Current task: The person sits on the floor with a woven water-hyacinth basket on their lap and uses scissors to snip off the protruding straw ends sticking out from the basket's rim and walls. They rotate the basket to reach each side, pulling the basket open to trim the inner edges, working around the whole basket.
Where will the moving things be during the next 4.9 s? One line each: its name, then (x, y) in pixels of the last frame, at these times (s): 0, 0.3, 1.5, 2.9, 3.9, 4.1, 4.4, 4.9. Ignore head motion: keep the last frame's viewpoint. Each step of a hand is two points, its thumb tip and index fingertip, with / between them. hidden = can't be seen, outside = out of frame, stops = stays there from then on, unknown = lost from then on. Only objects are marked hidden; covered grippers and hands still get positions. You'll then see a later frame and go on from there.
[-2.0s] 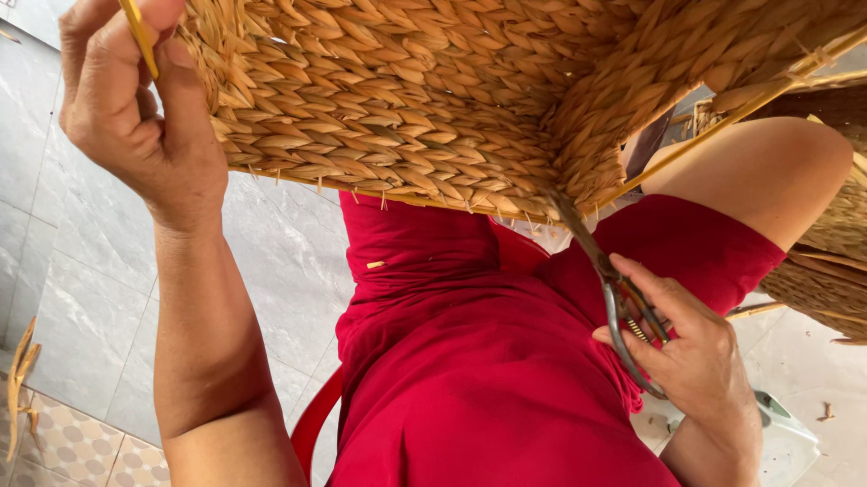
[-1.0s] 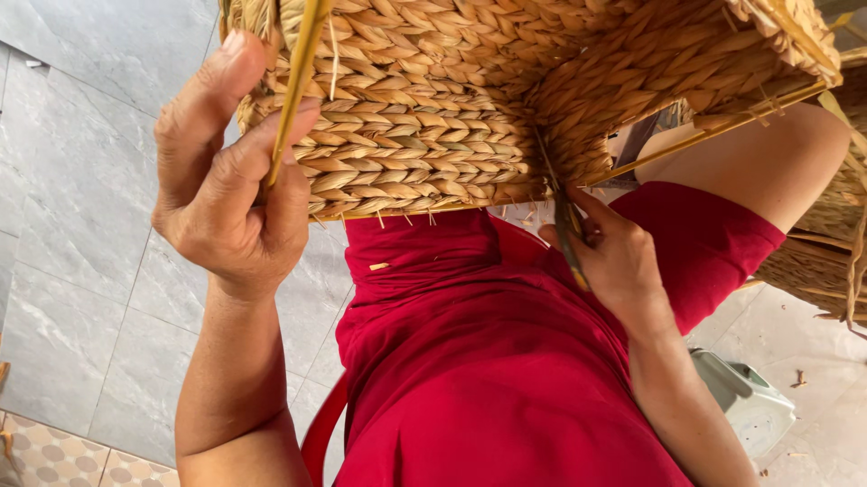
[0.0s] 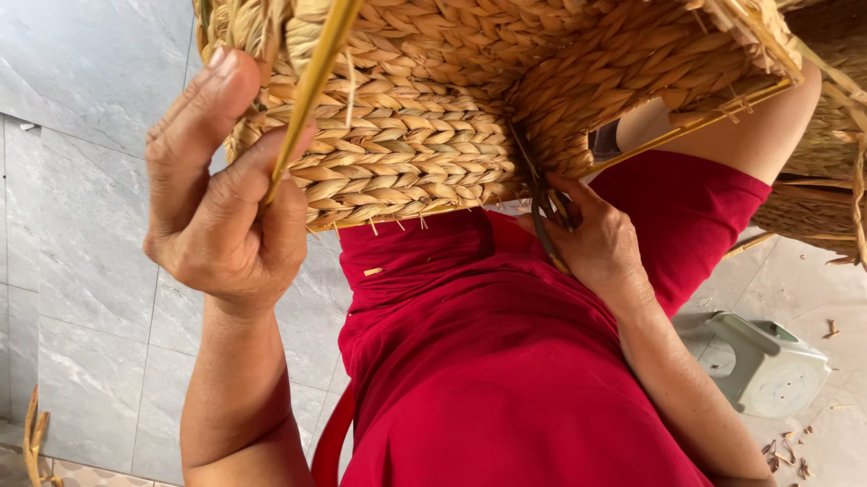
woven water-hyacinth basket: (481, 84) (483, 86) outside (568, 90) (567, 76) (564, 76) (550, 81) (547, 84)
metal scissors: (536, 187) (537, 192) (675, 92) (834, 175) (830, 168) (828, 167) (819, 168) (826, 169)
thin straw strand: hidden hidden hidden hidden (764, 119) (862, 142) outside outside
left hand: (293, 144)/(301, 128) (299, 141)/(303, 120) (137, 54)/(129, 7) (803, 88)/(846, 62) (680, 125)/(665, 117) (757, 149)/(756, 148) (828, 159)/outside (858, 119)/(851, 112)
right hand: (529, 221)/(556, 177) (533, 225)/(556, 179) (658, 139)/(672, 81) (745, 208)/(826, 158) (734, 208)/(814, 155) stops

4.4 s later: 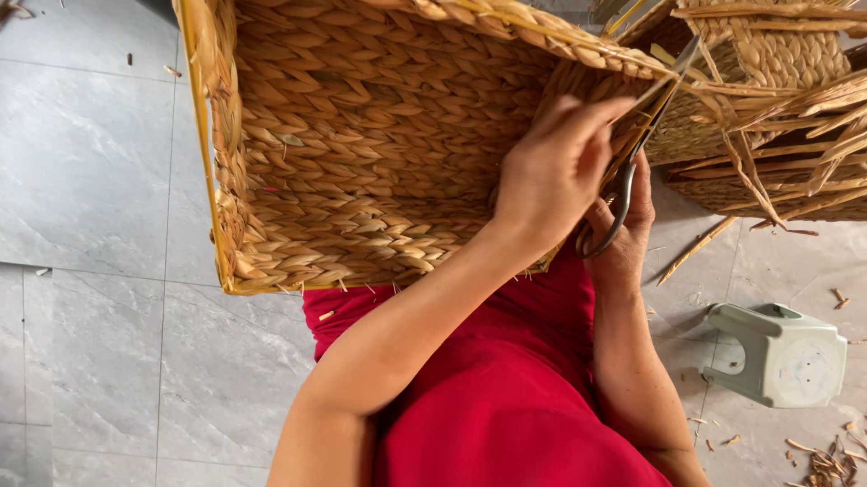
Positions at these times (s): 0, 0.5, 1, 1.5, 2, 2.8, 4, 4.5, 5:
woven water-hyacinth basket: (400, 133) (394, 136) (390, 141) (392, 141) (389, 144) (384, 145) (406, 137) (436, 127) (430, 137)
metal scissors: (637, 146) (640, 146) (638, 146) (638, 149) (639, 153) (676, 184) (645, 196) (617, 165) (624, 165)
thin straw strand: (656, 87) (657, 76) (647, 65) (600, 82) (561, 97) (559, 99) (550, 105) hidden hidden
left hand: (606, 138)/(620, 103) (618, 102)/(615, 97) (631, 125)/(639, 98) (627, 114)/(628, 104) (609, 119)/(615, 107) (597, 120)/(598, 105) (591, 125)/(592, 120) (131, 257)/(135, 261) (209, 122)/(252, 94)
right hand: (585, 192)/(631, 138) (581, 193)/(630, 137) (579, 195)/(628, 138) (576, 195)/(626, 140) (573, 200)/(621, 146) (631, 234)/(648, 186) (574, 232)/(638, 202) (565, 209)/(620, 171) (574, 210)/(625, 173)

